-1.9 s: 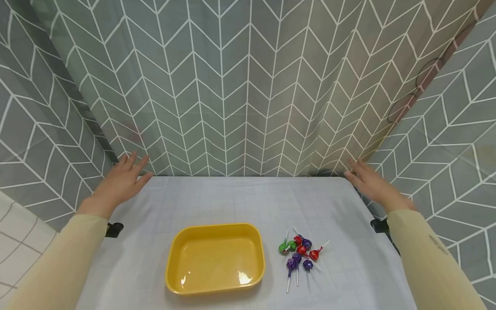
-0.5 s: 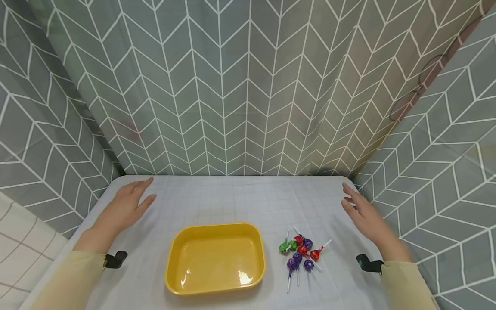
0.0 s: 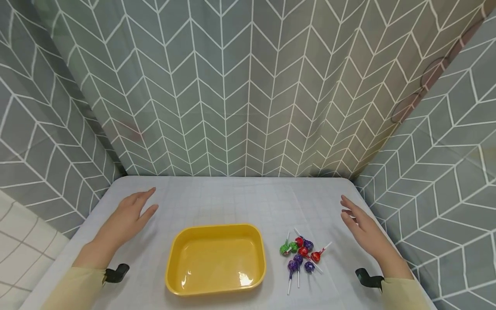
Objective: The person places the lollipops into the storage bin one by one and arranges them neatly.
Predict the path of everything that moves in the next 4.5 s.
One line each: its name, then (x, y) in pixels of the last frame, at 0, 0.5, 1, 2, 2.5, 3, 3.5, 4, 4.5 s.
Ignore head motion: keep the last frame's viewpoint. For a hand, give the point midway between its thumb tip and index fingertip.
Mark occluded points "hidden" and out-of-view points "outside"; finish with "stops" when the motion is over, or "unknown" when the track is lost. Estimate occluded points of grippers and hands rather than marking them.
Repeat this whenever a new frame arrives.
left hand: (150, 199) (152, 214) (158, 224) (176, 238) (177, 241) (178, 240) (180, 236) stops
right hand: (342, 207) (337, 222) (328, 237) (316, 257) (315, 262) stops

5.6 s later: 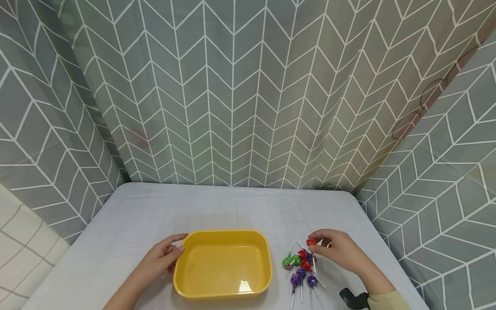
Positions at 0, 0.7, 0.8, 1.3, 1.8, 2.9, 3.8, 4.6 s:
red lollipop: (312, 244) (300, 240) (298, 238) (280, 235) (260, 236) (226, 241) (208, 245) (196, 254)
right hand: (308, 247) (296, 243) (293, 241) (276, 238) (256, 240) (222, 245) (204, 251) (194, 258)

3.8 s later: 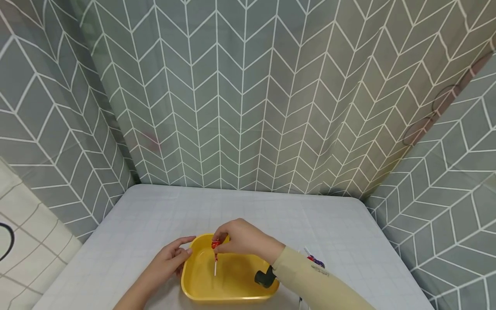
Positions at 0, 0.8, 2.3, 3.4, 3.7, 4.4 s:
red lollipop: (216, 246) (204, 255) (198, 263) stops
right hand: (212, 251) (202, 258) (194, 268) (193, 267) (195, 265) (199, 253)

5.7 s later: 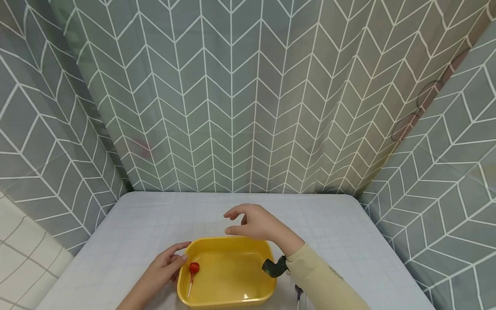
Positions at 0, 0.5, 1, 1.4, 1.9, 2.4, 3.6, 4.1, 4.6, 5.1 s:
red lollipop: (311, 270) (311, 270) (311, 270) (311, 270) (311, 270) (311, 270) (313, 273) (316, 268) (317, 259) (312, 252)
right hand: (222, 228) (246, 220) (276, 223) (298, 238) (309, 266) (309, 273) (310, 278) (312, 272) (313, 262) (310, 254)

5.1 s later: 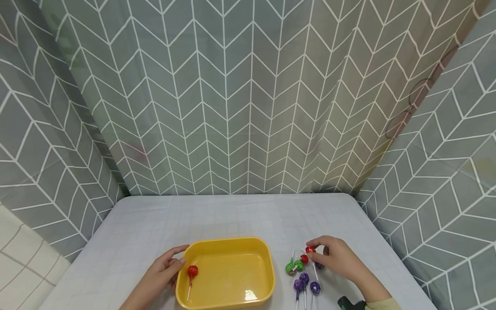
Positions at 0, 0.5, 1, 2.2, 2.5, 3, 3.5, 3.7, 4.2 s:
red lollipop: (310, 251) (302, 244) (292, 241) (263, 237) (257, 239) (242, 243) (225, 247) (222, 248) (211, 251)
right hand: (308, 254) (297, 246) (288, 243) (259, 242) (252, 244) (237, 248) (220, 253) (217, 254) (206, 258)

